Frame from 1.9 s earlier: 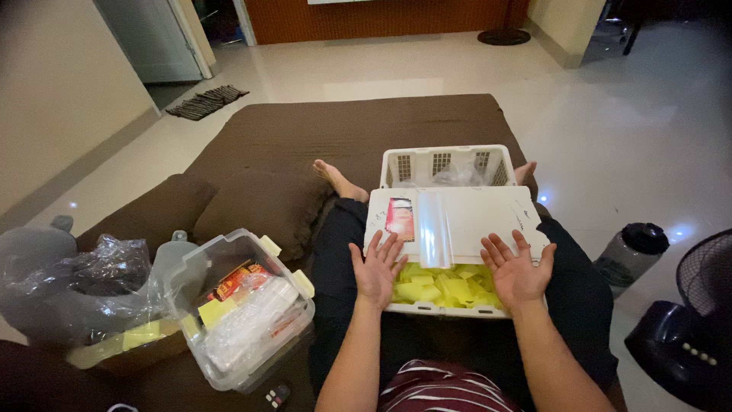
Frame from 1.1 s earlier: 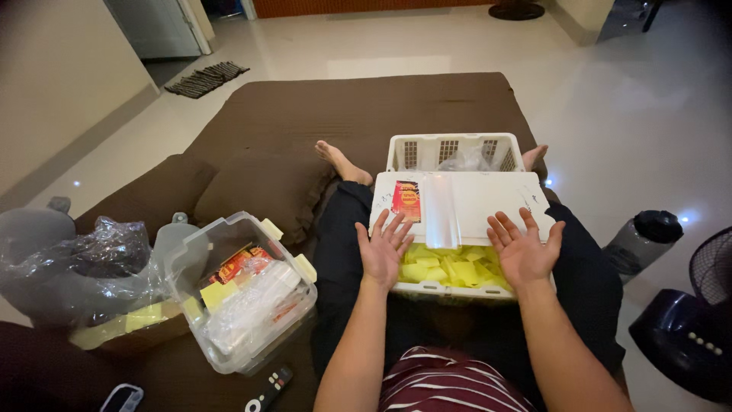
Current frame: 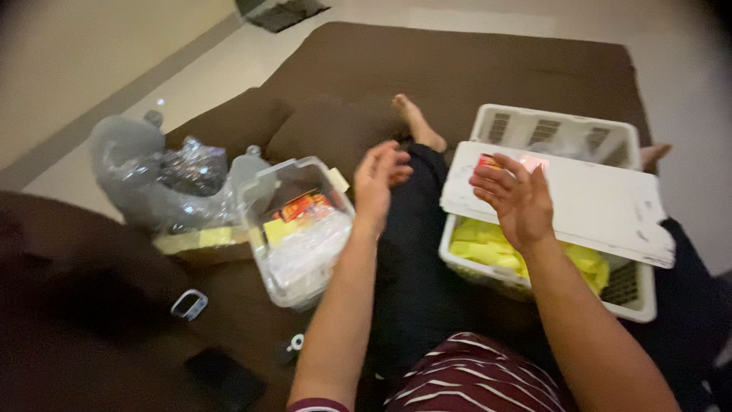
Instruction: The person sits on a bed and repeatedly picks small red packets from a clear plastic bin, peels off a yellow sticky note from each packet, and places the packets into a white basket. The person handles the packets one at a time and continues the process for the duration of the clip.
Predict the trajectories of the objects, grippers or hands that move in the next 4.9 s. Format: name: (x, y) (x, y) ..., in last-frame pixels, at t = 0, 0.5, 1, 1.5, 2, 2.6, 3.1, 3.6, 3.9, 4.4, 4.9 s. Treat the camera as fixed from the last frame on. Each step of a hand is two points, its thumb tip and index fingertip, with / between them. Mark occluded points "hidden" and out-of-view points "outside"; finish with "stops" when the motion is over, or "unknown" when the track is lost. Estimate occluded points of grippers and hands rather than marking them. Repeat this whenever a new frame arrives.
stack of red packets: (302, 207) (302, 207) (296, 197) (295, 195) (294, 183) (337, 187) (328, 175) (355, 167) (359, 172) (335, 184) (365, 197)
square yellow sticky note: (281, 230) (281, 230) (281, 230) (281, 230) hidden hidden (320, 220) (318, 224) (302, 219) (275, 211) (275, 211)
yellow sticky note: hidden hidden hidden hidden hidden hidden (336, 206) (348, 196) (345, 203) hidden hidden
left hand: (388, 153)/(395, 147) (276, 159)/(279, 164) (286, 203)/(275, 199) (290, 211)/(276, 202) (282, 195)/(276, 187) (314, 229)/(313, 219) (304, 198)/(302, 188) (297, 204)/(295, 198) (279, 197)/(258, 184) (331, 180)/(338, 179) (347, 177)/(357, 166)
right hand: (542, 165)/(494, 158) (321, 211)/(323, 187) (305, 230)/(312, 228) (310, 240)/(313, 231) (309, 192)/(310, 162) (337, 198)/(339, 191) (342, 185)/(333, 182) (366, 169)/(359, 167) (370, 166)/(362, 165) (343, 184)/(331, 180) (372, 193)/(353, 186)

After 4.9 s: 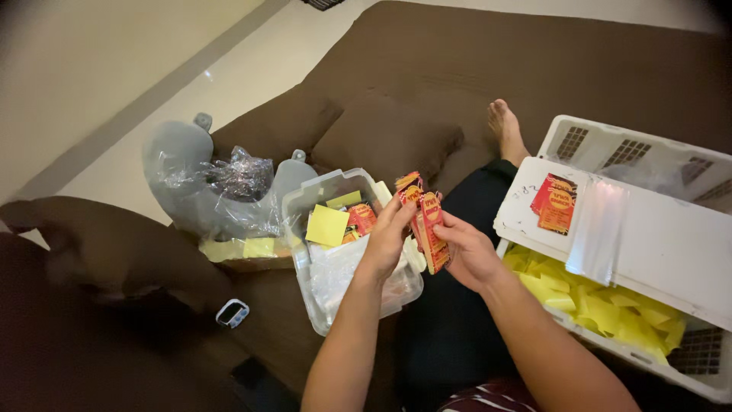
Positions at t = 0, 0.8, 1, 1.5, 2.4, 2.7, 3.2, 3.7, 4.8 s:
stack of red packets: (428, 223) (428, 225) (428, 220) (441, 228) (471, 232) (466, 237) (505, 231) (533, 215) (562, 255)
left hand: (411, 203)/(421, 189) (399, 207)/(410, 196) (395, 210)/(404, 199) (432, 235)/(419, 231) (430, 225)/(421, 219) (433, 224)/(421, 214) (424, 219)/(420, 216) (461, 236)/(457, 231) (514, 245)/(535, 240)
right hand: (437, 223)/(416, 210) (444, 228)/(429, 210) (450, 226)/(437, 209) (453, 232)/(429, 224) (483, 236)/(472, 207) (476, 239)/(467, 216) (515, 226)/(495, 213) (549, 213)/(542, 191) (589, 239)/(618, 189)

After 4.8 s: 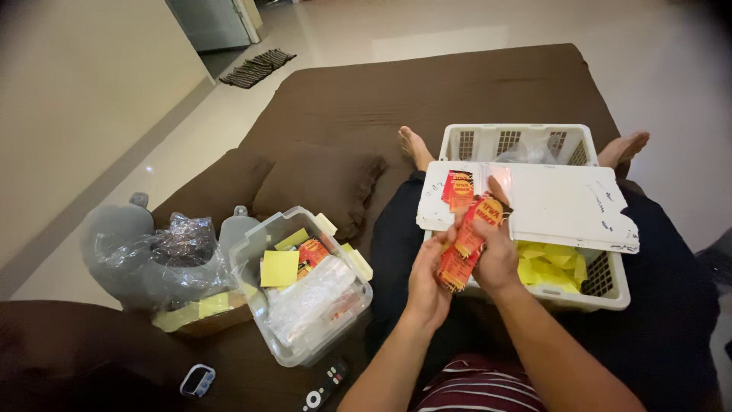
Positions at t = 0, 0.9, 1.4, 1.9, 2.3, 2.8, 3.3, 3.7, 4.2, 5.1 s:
stack of red packets: (470, 241) (456, 241) (453, 237) (466, 234) (486, 211) (538, 166) (552, 108) (621, 86) (611, 176) (461, 243)
left hand: (434, 245)/(451, 235) (424, 233)/(438, 229) (429, 238)/(438, 225) (436, 247)/(430, 230) (455, 203)/(439, 184) (423, 17)/(390, 9) (348, 164)/(336, 154) (445, 46)/(430, 25) (566, 175)/(567, 170) (467, 248)/(485, 237)
right hand: (478, 222)/(491, 179) (440, 242)/(459, 211) (454, 233)/(464, 207) (472, 207)/(475, 198) (485, 202)/(493, 177) (533, 151)/(536, 128) (549, 96)/(552, 72) (621, 70)/(627, 43) (617, 161)/(623, 130) (512, 288)/(515, 273)

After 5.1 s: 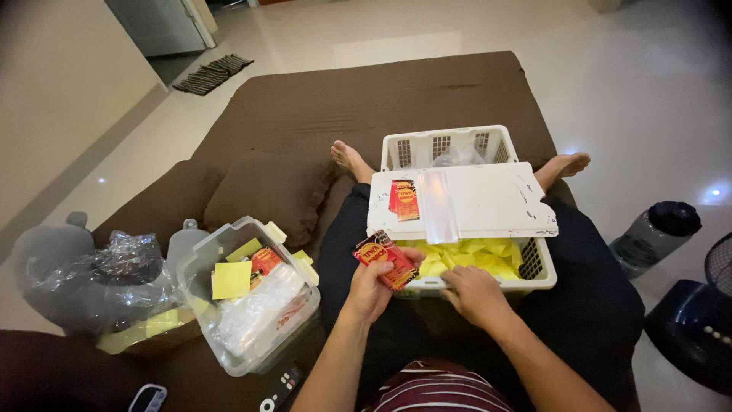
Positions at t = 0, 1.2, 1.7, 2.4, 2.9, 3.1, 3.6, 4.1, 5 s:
stack of red packets: (385, 260) (390, 261) (422, 294) (391, 282) (353, 265) (346, 267) (354, 272) (395, 277) (374, 250)
small pile of red packets: (404, 199) (404, 199) (404, 199) (404, 199) (386, 209) (377, 233) (359, 252) hidden hidden
white plastic basket: (457, 209) (448, 223) (444, 215) stops
left hand: (390, 264)/(408, 251) (394, 249)/(400, 239) (435, 276)/(443, 262) (391, 266)/(396, 250) (360, 258)/(363, 244) (350, 259)/(353, 246) (342, 250)/(357, 245) (400, 255)/(408, 247) (383, 249)/(387, 244)
right hand: (441, 293)/(443, 278) (424, 316)/(426, 291) (416, 321)/(391, 267) (391, 319)/(377, 254) (388, 246)/(378, 191) (393, 269)/(369, 222) (378, 264)/(355, 236) (393, 323)/(388, 241) (437, 308)/(444, 280)

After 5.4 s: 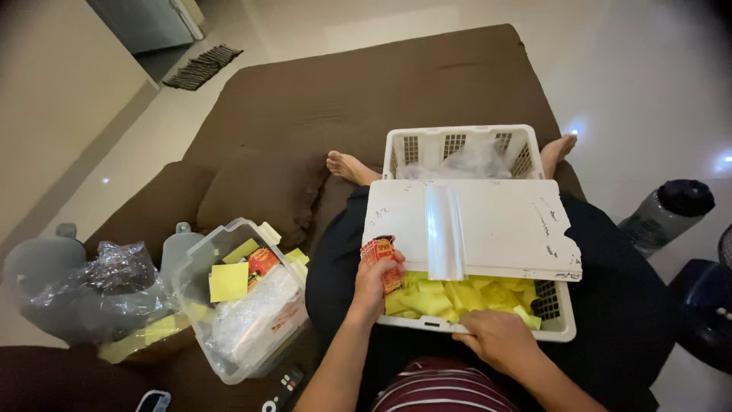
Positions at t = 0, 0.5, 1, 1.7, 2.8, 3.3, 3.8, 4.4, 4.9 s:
stack of red packets: (383, 262) (393, 271) (394, 270) (414, 257) (432, 314) (430, 290) stops
left hand: (392, 261)/(394, 245) (407, 274)/(409, 268) (407, 276)/(408, 263) (424, 267)/(423, 246) (448, 308)/(452, 283) (448, 300)/(449, 279) (442, 284)/(433, 262) stops
right hand: (455, 337)/(467, 328) (459, 339)/(469, 329) (462, 341)/(466, 326) (443, 283)/(447, 257) (431, 343)/(412, 280) (450, 283)/(446, 267) (423, 329)/(450, 260) (438, 332)/(450, 261) (426, 339)/(447, 263)

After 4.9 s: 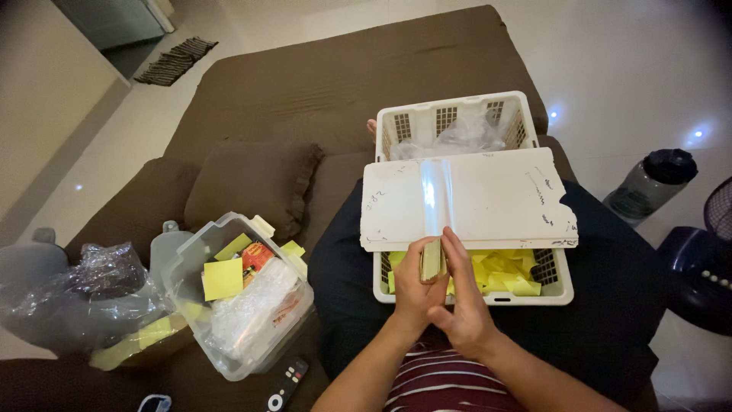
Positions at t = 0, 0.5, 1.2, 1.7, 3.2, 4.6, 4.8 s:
right hand: (433, 309)/(448, 235) (465, 276)/(450, 242) (442, 290)/(442, 240) (457, 277)/(446, 236) (428, 325)/(448, 233) (447, 307)/(447, 235) (436, 315)/(446, 238)

